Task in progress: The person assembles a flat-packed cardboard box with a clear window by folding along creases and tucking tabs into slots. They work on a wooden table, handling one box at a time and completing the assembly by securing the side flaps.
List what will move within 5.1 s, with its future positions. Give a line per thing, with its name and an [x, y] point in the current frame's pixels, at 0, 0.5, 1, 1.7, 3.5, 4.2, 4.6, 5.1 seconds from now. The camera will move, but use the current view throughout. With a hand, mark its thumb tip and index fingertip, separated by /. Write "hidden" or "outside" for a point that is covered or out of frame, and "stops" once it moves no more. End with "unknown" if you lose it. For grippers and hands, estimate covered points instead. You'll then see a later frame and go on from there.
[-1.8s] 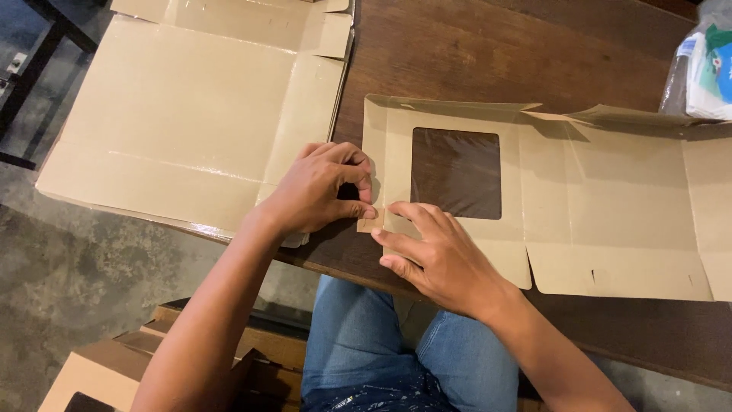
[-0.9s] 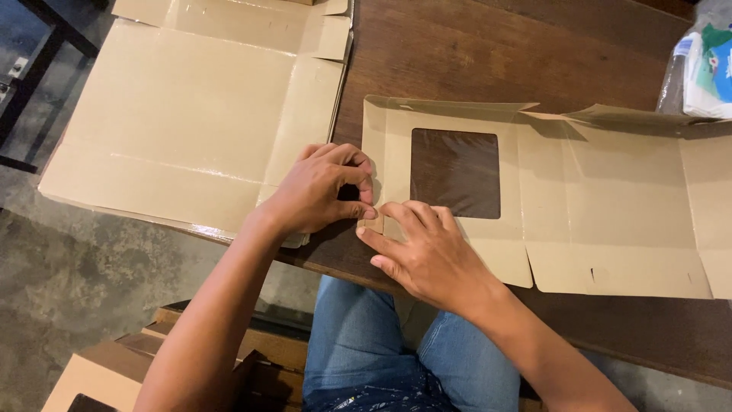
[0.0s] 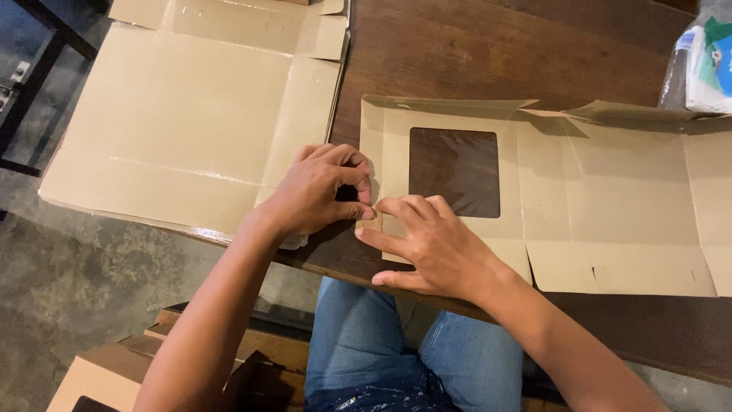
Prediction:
unfolded cardboard box with clear window: [568, 191] [570, 192] [568, 190] [573, 194] [565, 105] [580, 102] stops
left hand: [371, 220]/[362, 200] [373, 220]/[364, 201] [372, 220]/[363, 202] [372, 219]/[364, 201] [404, 154]/[426, 142] [422, 180]/[421, 168] [416, 154]/[414, 149] [417, 145]/[415, 136]
right hand: [371, 282]/[361, 235] [389, 277]/[377, 239] [390, 281]/[378, 236] [389, 280]/[378, 237] outside [537, 195]/[529, 163] [533, 145]/[530, 143] [522, 136]/[541, 117]

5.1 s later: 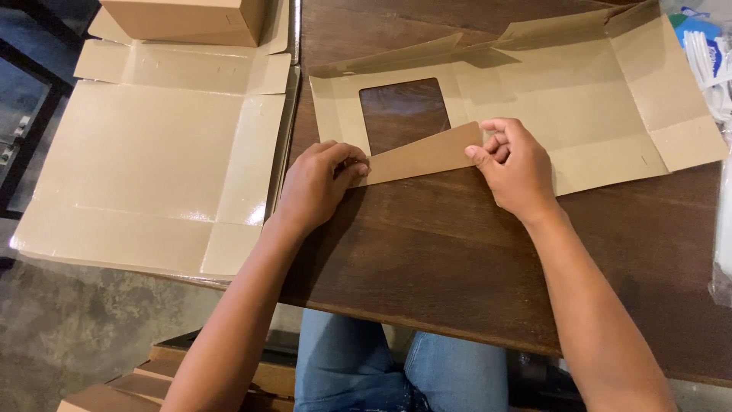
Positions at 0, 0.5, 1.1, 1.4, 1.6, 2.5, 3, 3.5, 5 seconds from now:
left hand: [365, 169]/[363, 161] [364, 176]/[370, 174] [369, 172]/[369, 163] stops
right hand: [470, 150]/[487, 129] [466, 155]/[470, 144] [468, 157]/[464, 155] [465, 179]/[451, 176] [439, 188]/[424, 187] [372, 204]/[357, 196] [450, 191]/[431, 180] [480, 188]/[468, 171] [376, 213]/[364, 194]

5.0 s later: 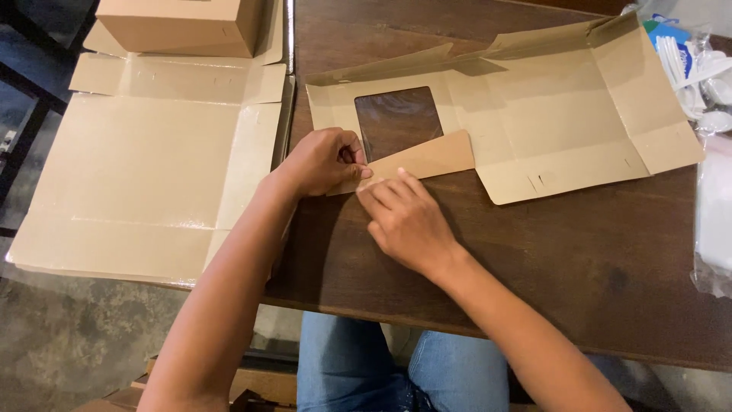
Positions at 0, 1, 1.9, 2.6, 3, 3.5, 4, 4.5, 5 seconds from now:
unfolded cardboard box with clear window: [499, 116] [503, 116] [505, 118] [504, 117] [505, 117] [516, 115] [485, 122] [436, 131] [438, 132]
left hand: [363, 176]/[360, 166] [362, 175]/[363, 167] [462, 206]/[469, 165] [422, 219]/[411, 181] [382, 227]/[361, 188] [410, 189]/[401, 140] [378, 167]/[370, 168] [309, 189]/[306, 158] [382, 182]/[396, 167]
right hand: [373, 215]/[361, 196] [469, 189]/[464, 175] [487, 182]/[463, 157] [488, 181]/[461, 157] [489, 182]/[466, 156] [515, 181]/[486, 147] [483, 191]/[463, 163] [435, 198]/[412, 162] [433, 189]/[417, 159]

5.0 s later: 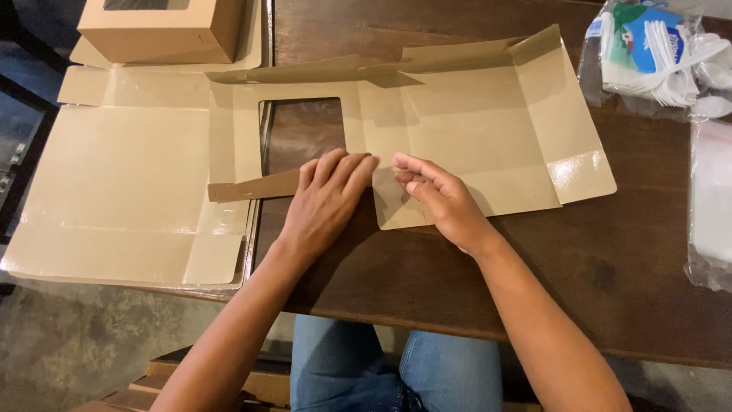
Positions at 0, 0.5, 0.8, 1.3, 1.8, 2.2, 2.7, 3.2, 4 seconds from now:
left hand: [359, 182]/[372, 166] [394, 236]/[381, 191] [395, 220]/[383, 193] [387, 189]/[369, 188] [377, 166]/[363, 148] [375, 170]/[380, 145] [376, 175]/[377, 169] [382, 167]/[379, 161] [380, 166]/[378, 161]
right hand: [409, 187]/[395, 157] [434, 169]/[423, 144] [452, 175]/[432, 155] [418, 187]/[415, 180] [409, 177]/[421, 175] [406, 178]/[423, 161] [406, 178]/[417, 157] [410, 181]/[409, 171] [392, 205]/[380, 196]

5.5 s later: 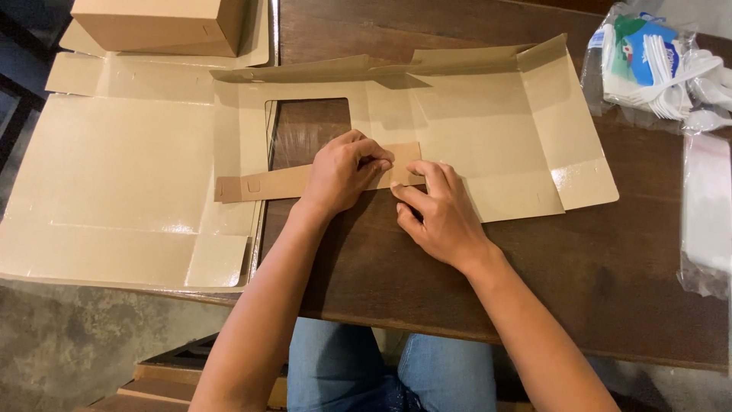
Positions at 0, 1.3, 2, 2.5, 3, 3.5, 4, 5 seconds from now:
left hand: [387, 164]/[384, 162] [387, 167]/[386, 157] [387, 165]/[385, 156] [387, 167]/[385, 157] [389, 166]/[385, 157] [388, 165]/[385, 157] [387, 166]/[386, 157] [394, 174]/[405, 158]
right hand: [402, 204]/[397, 191] [423, 195]/[424, 188] [391, 205]/[392, 191] [404, 203]/[394, 193] [435, 198]/[426, 188] [405, 206]/[401, 189] [396, 211]/[388, 193] [451, 195]/[435, 176]

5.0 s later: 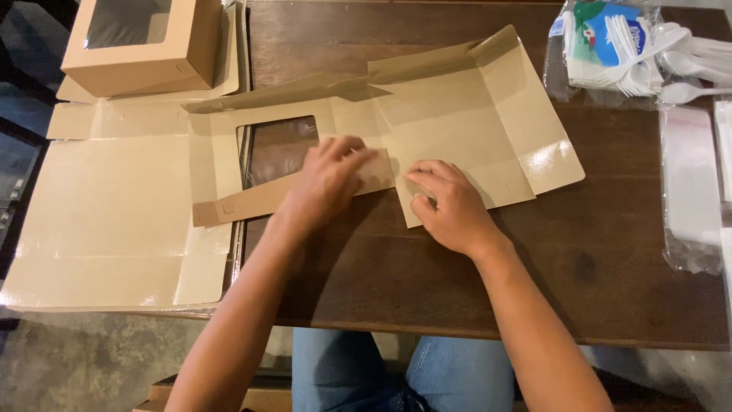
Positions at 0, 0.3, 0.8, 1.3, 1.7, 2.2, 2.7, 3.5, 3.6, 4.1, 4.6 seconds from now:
left hand: [365, 181]/[373, 164] [421, 231]/[414, 197] [425, 226]/[410, 195] [420, 186]/[404, 189] [407, 154]/[403, 147] [402, 162]/[398, 137] [404, 164]/[420, 163] [405, 162]/[416, 163] [406, 163]/[416, 163] [401, 169]/[416, 161] [408, 167]/[415, 161]
right hand: [419, 195]/[403, 179] [435, 186]/[412, 160] [526, 156]/[511, 150] [540, 171]/[517, 153] [519, 148]/[518, 152] [503, 155]/[523, 116] [500, 155]/[502, 141] [462, 190]/[445, 181] [452, 194]/[434, 186] [427, 205]/[404, 192] [456, 194]/[443, 185]

